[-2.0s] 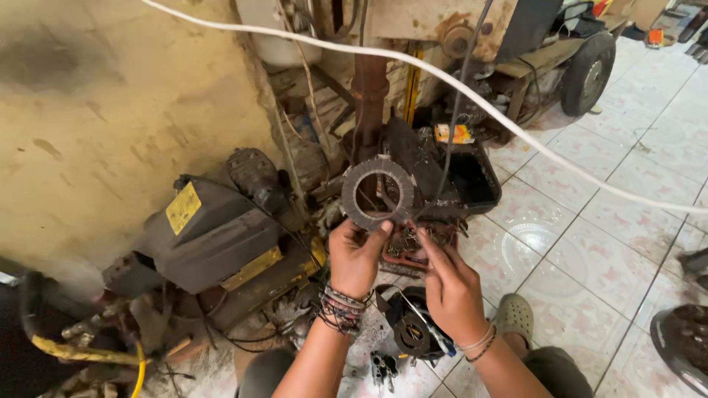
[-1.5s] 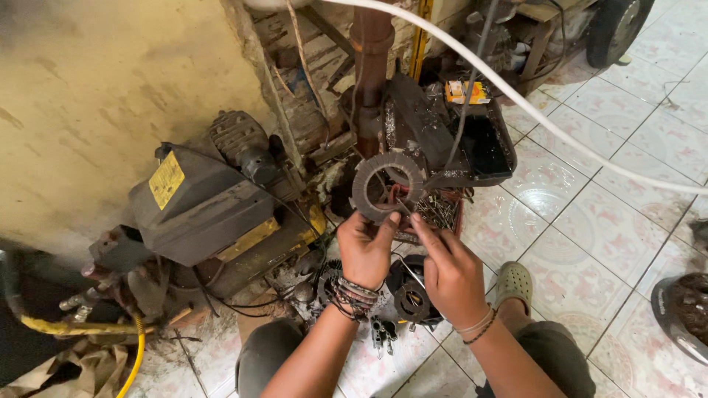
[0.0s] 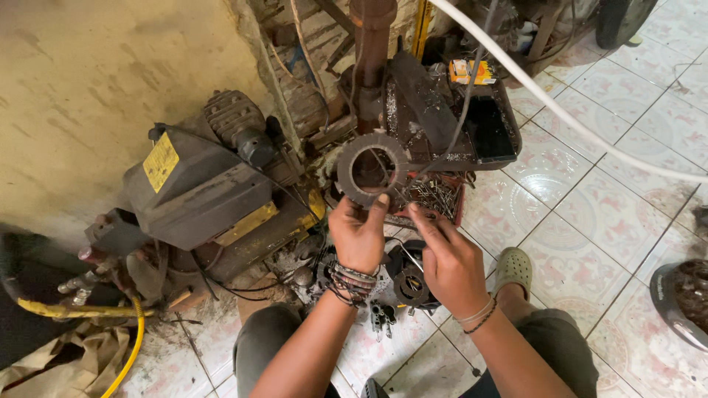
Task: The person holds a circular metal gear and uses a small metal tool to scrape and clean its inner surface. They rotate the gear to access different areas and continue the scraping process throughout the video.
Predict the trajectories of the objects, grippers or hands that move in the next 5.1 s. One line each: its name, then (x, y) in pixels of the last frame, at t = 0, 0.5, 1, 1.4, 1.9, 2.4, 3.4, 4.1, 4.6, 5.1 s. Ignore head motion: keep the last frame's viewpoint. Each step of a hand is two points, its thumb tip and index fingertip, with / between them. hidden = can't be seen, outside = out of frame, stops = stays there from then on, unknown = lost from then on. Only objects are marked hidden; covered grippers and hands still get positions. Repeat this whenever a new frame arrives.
gray ring-shaped clutch plate: (373, 170) (376, 170) (370, 170) (357, 166) (365, 166) (364, 173) (399, 177) (416, 234) (422, 232) (425, 223)
orange and gray hacksaw blade: (445, 241) (444, 241) (442, 241) hidden hidden hidden (454, 242) (471, 235) (475, 246) (488, 276)
left hand: (381, 196)/(383, 192) (384, 196)/(384, 188) (380, 196)/(381, 191) (370, 193)/(371, 188) (373, 193)/(374, 188) (373, 197)/(378, 195) (407, 204)/(409, 200) (403, 208)/(407, 210) (400, 207)/(411, 222) (398, 201)/(404, 209)
right hand: (436, 237)/(410, 205) (436, 238)/(408, 205) (439, 239)/(408, 207) (435, 242)/(403, 211) (439, 239)/(408, 208) (434, 239)/(405, 210) (447, 213)/(439, 196) (455, 209)/(443, 214) (478, 216)/(453, 198) (480, 249)/(521, 196)

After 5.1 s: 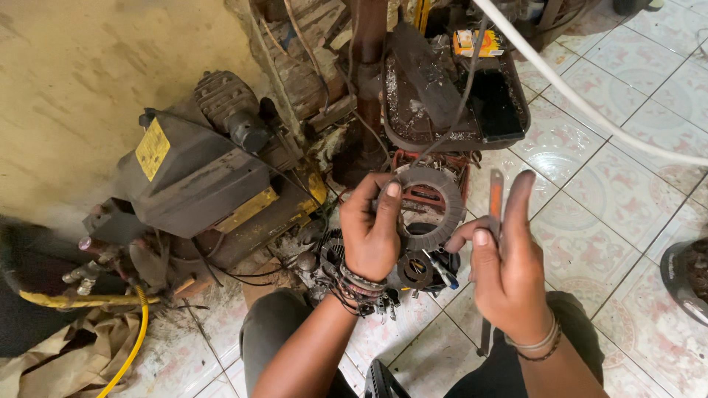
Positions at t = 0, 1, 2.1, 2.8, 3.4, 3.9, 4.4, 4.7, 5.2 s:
gray ring-shaped clutch plate: (424, 208) (433, 204) (428, 209) (424, 205) (424, 198) (425, 205) (426, 207) (422, 206) (404, 196)
orange and gray hacksaw blade: (490, 263) (457, 272) (455, 271) (452, 274) (463, 268) (455, 272) (452, 271) (449, 270) (458, 270)
left hand: (395, 186)/(402, 194) (407, 201)/(417, 197) (414, 208)/(421, 196) (402, 198)/(410, 194) (397, 195)/(413, 193) (394, 194)/(412, 198) (397, 196)/(413, 197) (394, 194)/(411, 192) (369, 180)/(386, 178)
right hand: (482, 235)/(526, 178) (441, 246)/(432, 199) (445, 244)/(438, 195) (437, 242)/(424, 196) (456, 233)/(448, 181) (438, 238)/(424, 188) (438, 238)/(421, 187) (437, 238)/(419, 187) (442, 235)/(433, 184)

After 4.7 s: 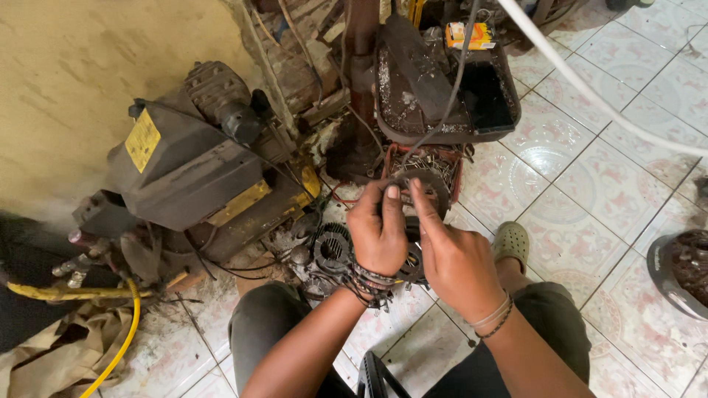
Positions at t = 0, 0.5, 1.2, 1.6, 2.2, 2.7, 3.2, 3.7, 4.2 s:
gray ring-shaped clutch plate: (415, 199) (397, 190) (403, 193) (396, 199) (407, 200) stops
orange and gray hacksaw blade: (440, 262) (450, 261) (457, 252) (452, 252) (435, 258) (433, 266) (433, 265) (433, 270) (432, 273)
left hand: (387, 187)/(404, 186) (363, 174)/(380, 172) (381, 178)/(389, 186) (369, 175)/(381, 194) (379, 188)/(393, 199) (373, 188)/(386, 199) (375, 183)/(391, 192) (362, 188)/(381, 195) (368, 191)/(386, 199)
right hand: (429, 231)/(411, 180) (434, 227)/(425, 177) (445, 217)/(452, 167) (436, 211)/(440, 161) (424, 227)/(412, 180) (422, 234)/(400, 188) (421, 236)/(397, 186) (421, 238)/(398, 188) (418, 240)/(398, 193)

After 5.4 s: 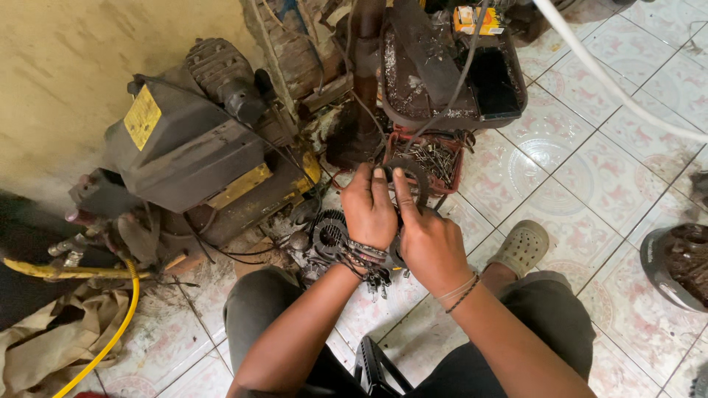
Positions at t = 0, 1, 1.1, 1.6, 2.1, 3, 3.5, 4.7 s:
left hand: (369, 171)/(385, 178) (374, 170)/(385, 177) (373, 170)/(385, 176) (375, 172)/(385, 177) (387, 179)/(397, 185) (368, 165)/(382, 173) (373, 168)/(388, 175) (378, 171)/(391, 175)

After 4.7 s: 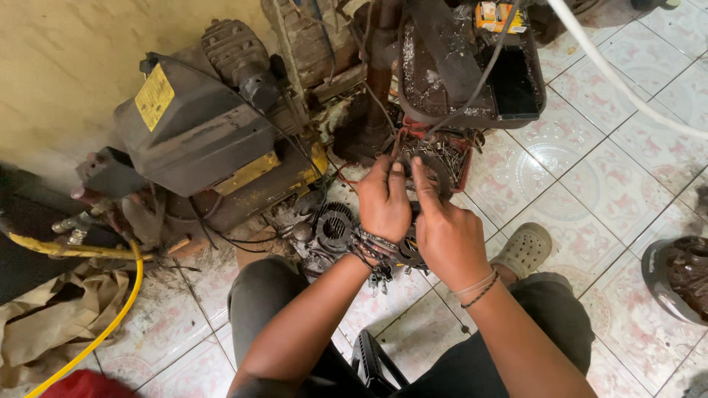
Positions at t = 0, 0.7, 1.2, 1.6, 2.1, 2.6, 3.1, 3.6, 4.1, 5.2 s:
gray ring-shaped clutch plate: (421, 180) (412, 172) (415, 173) (414, 173) (413, 172) (418, 176) (412, 194) (428, 155) (427, 161) (407, 128)
orange and gray hacksaw blade: (440, 247) (441, 247) (441, 248) (440, 248) (438, 248) (441, 248) (492, 203) (453, 211) (477, 201) (448, 179)
left hand: (392, 165)/(405, 170) (383, 153)/(397, 166) (390, 159)/(402, 165) (383, 156)/(398, 162) (386, 157)/(399, 160) (392, 164)/(403, 166) (403, 163)/(409, 173) (391, 144)/(400, 147) (414, 171)/(411, 179) (408, 158)/(414, 165)
right hand: (430, 214)/(415, 160) (427, 210)/(414, 160) (428, 214)/(414, 160) (428, 214)/(411, 161) (426, 216)/(410, 161) (427, 215)/(411, 159) (494, 167)/(482, 148) (451, 173)/(439, 173) (472, 164)/(458, 176) (450, 167)/(434, 203)

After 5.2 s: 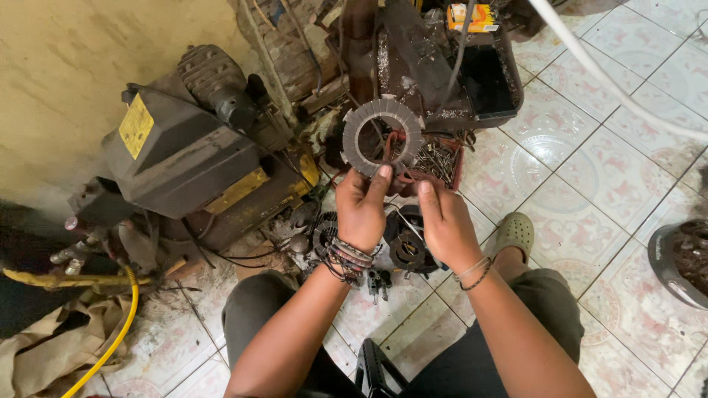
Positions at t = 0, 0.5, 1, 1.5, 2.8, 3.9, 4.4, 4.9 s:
orange and gray hacksaw blade: (426, 186) (419, 185) (418, 187) (412, 191) (415, 187) (419, 191) (423, 188) (426, 185)
left hand: (385, 168)/(392, 175) (383, 174)/(390, 183) (379, 172)/(387, 180) (373, 162)/(383, 170) (384, 177)/(393, 179) (372, 162)/(381, 174) (379, 165)/(384, 167) (381, 168)/(388, 173)
right hand: (426, 175)/(416, 211) (421, 176)/(410, 207) (418, 182)/(413, 214) (420, 187)/(408, 216) (416, 183)/(407, 206) (430, 180)/(400, 205) (427, 182)/(418, 213) (435, 179)/(409, 205)

